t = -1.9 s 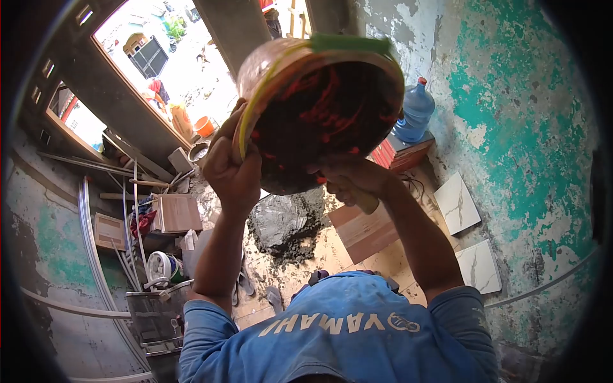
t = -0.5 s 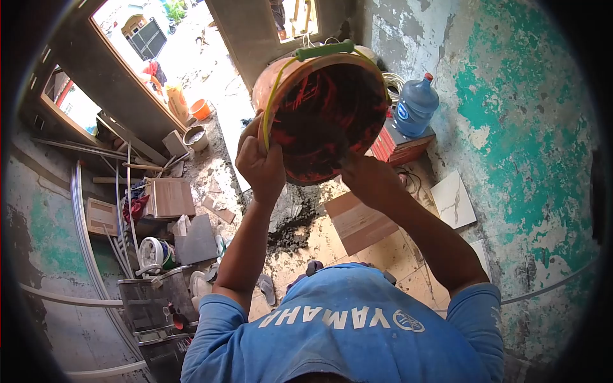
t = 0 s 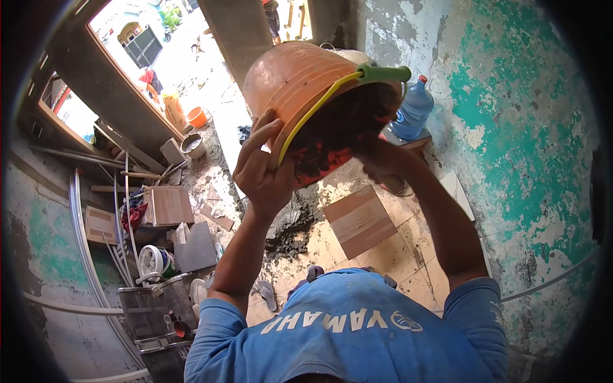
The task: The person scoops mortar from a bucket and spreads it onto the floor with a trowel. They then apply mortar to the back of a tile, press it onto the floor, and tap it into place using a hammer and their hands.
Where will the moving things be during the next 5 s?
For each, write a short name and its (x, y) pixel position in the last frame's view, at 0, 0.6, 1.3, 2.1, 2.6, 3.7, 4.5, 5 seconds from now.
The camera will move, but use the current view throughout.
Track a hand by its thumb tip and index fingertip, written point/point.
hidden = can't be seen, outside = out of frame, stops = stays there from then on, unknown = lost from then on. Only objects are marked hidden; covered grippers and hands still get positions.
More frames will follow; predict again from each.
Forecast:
orange bucket with yellow and green handle: (321, 110) (326, 130) (315, 260) (322, 231) (304, 199) (282, 144) (317, 81) (304, 118)
trowel with wooden handle: (369, 158) (319, 174) (372, 225) (361, 222) (315, 218) (308, 171) (298, 143) (295, 177)
left hand: (280, 140)/(279, 158) (277, 152)/(276, 158) (296, 269)/(292, 263) (305, 245)/(300, 238) (273, 226)/(274, 226) (240, 202)/(243, 213) (221, 174)/(233, 191) (243, 179)/(239, 178)
right hand: (348, 146)/(354, 150) (332, 175)/(319, 187) (373, 235)/(373, 238) (370, 235)/(372, 230) (327, 226)/(321, 214) (319, 190)/(315, 161) (295, 172)/(288, 131) (302, 184)/(284, 192)

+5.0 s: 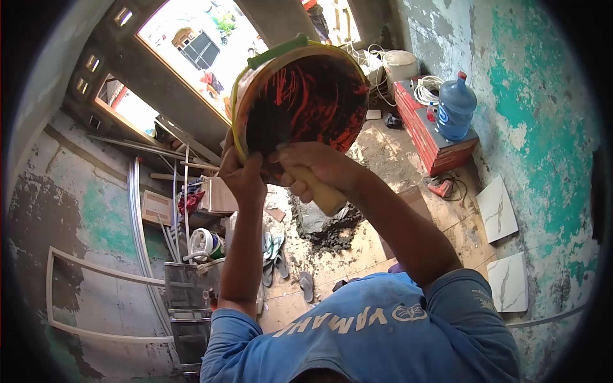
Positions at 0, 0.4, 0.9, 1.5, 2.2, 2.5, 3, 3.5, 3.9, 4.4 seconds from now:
orange bucket with yellow and green handle: (301, 110) (278, 116) (312, 136) (346, 251) (363, 204) (335, 162) (336, 138) (359, 161) (346, 244) (292, 327)
trowel with wooden handle: (283, 151) (357, 146) (317, 195) (412, 222) (392, 229) (416, 222) (402, 146) (382, 200) (410, 217) (422, 212)
left hand: (254, 155)/(251, 154) (237, 159)/(238, 154) (267, 163)/(271, 166) (324, 259)/(323, 258) (341, 221)/(337, 217) (313, 187)/(308, 183) (316, 162)/(316, 166) (333, 177)/(334, 182) (324, 256)/(322, 255) (283, 348)/(283, 349)
right hand: (285, 156)/(276, 163) (364, 163)/(362, 171) (338, 197)/(328, 214) (409, 232)/(413, 233) (405, 234)/(408, 229) (427, 232)/(429, 223) (411, 154)/(420, 157) (407, 198)/(408, 211) (414, 226)/(419, 224) (414, 225)/(421, 222)

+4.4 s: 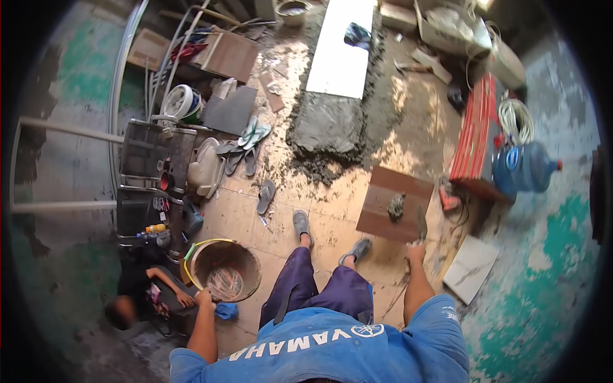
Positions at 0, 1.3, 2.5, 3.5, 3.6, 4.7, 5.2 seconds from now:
orange bucket with yellow and green handle: (225, 270) (201, 140) outside outside outside outside hidden
trowel with wooden handle: (421, 230) (347, 92) outside (301, 13) (301, 13) (224, 7) (179, 88)
whitish mortar bucket with white handle: (292, 11) (292, 11) (292, 11) (292, 11) (292, 11) (241, 14) (196, 87)
left hand: (209, 287)/(209, 287) (180, 141)/(180, 144) outside outside outside outside outside
right hand: (406, 241)/(414, 242) (336, 102)/(341, 103) outside (307, 8)/(316, 11) (309, 12)/(315, 15) outside (171, 80)/(174, 81)

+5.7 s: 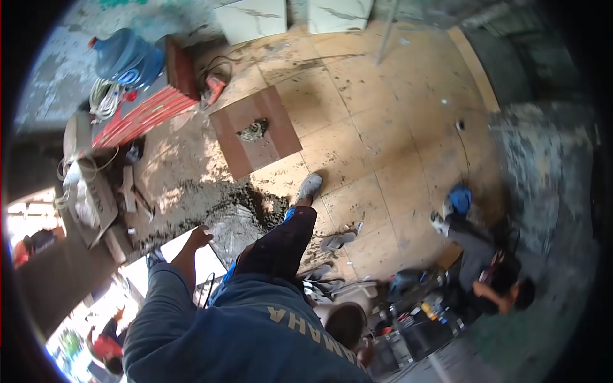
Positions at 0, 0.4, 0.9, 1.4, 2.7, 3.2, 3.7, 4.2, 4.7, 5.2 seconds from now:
trowel with wooden handle: (309, 273) (327, 149) (337, 56) (296, 51) (267, 105) (240, 124) (235, 120) (244, 115) (261, 122) (241, 120)
whitish mortar bucket with white handle: (345, 326) (398, 179) (333, 71) (301, 70) stops
left hand: (210, 235)/(205, 228) (202, 187)/(196, 184) (328, 232)/(314, 236) (334, 201)/(327, 205) (279, 164)/(282, 169) (273, 163)/(274, 159) stops
right hand: (356, 348)/(364, 342) (394, 191)/(397, 195) (336, 73)/(341, 70) (346, 75)/(340, 73) (277, 94)/(278, 89) (247, 115)/(248, 110) (241, 113)/(242, 107) (251, 108)/(258, 104) (266, 111)/(265, 106) (251, 112)/(253, 108)

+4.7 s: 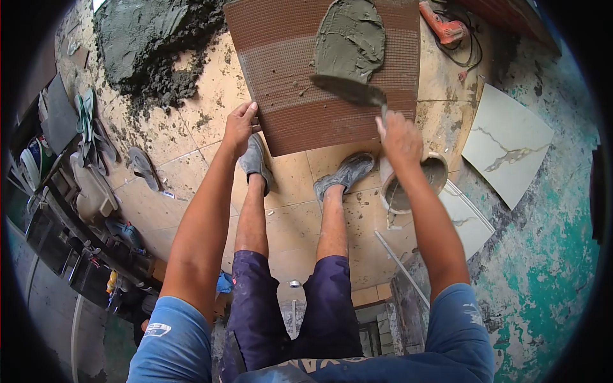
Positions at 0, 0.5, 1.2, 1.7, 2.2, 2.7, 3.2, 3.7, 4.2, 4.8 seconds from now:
trowel with wooden handle: (356, 92) (380, 55) (368, 41) (324, 36) (408, 39) (424, 27) (416, 63) (341, 48) (249, 58) (288, 75)
left hand: (255, 103)/(263, 103) (255, 103)/(263, 102) (250, 101)/(263, 104) (245, 88)/(249, 79) (253, 89)/(253, 79) (251, 89)/(251, 78) (252, 89)/(250, 78) (239, 74)/(246, 66) (212, 78)/(250, 69) (204, 94)/(246, 88)
right hand: (379, 120)/(391, 121) (392, 88)/(397, 95) (371, 72)/(380, 78) (331, 66)/(342, 72) (408, 63)/(409, 70) (431, 55)/(430, 63) (426, 90)/(429, 94) (340, 75)/(339, 83) (248, 84)/(260, 91) (282, 107)/(286, 117)

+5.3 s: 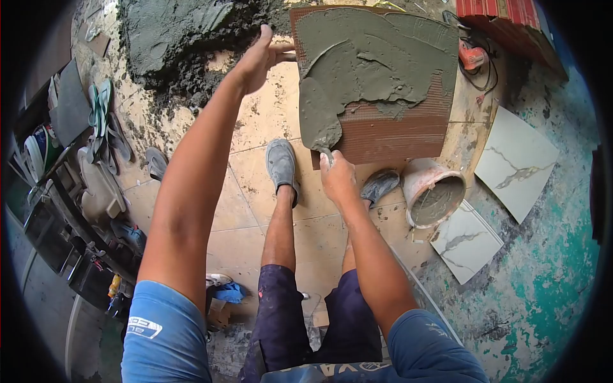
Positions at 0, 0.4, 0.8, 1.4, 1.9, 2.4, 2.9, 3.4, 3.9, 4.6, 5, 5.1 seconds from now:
trowel with wooden handle: (321, 124) (324, 156) (322, 153) (340, 103) (433, 124) (454, 103) (381, 129) (345, 187) (336, 163) (358, 17) (409, 34) (430, 37)
left hand: (263, 29)/(296, 47) (271, 43)/(300, 66) (275, 66)/(303, 90) (276, 139)/(311, 141) (304, 154)/(315, 154) (307, 159)/(314, 154) (303, 157)/(314, 153) (278, 133)/(308, 138) (264, 132)/(294, 132) (300, 179)/(301, 168) (312, 172)/(309, 161) (312, 171)/(309, 160)
right hand: (324, 155)/(330, 160) (322, 189)/(328, 194) (320, 187)/(326, 191) (356, 138)/(367, 142) (427, 147)/(427, 153) (454, 128)/(453, 133) (396, 155)/(398, 152) (363, 205)/(370, 203) (359, 183)/(368, 180) (381, 39)/(393, 34) (416, 61)/(424, 62) (426, 62)/(433, 68)

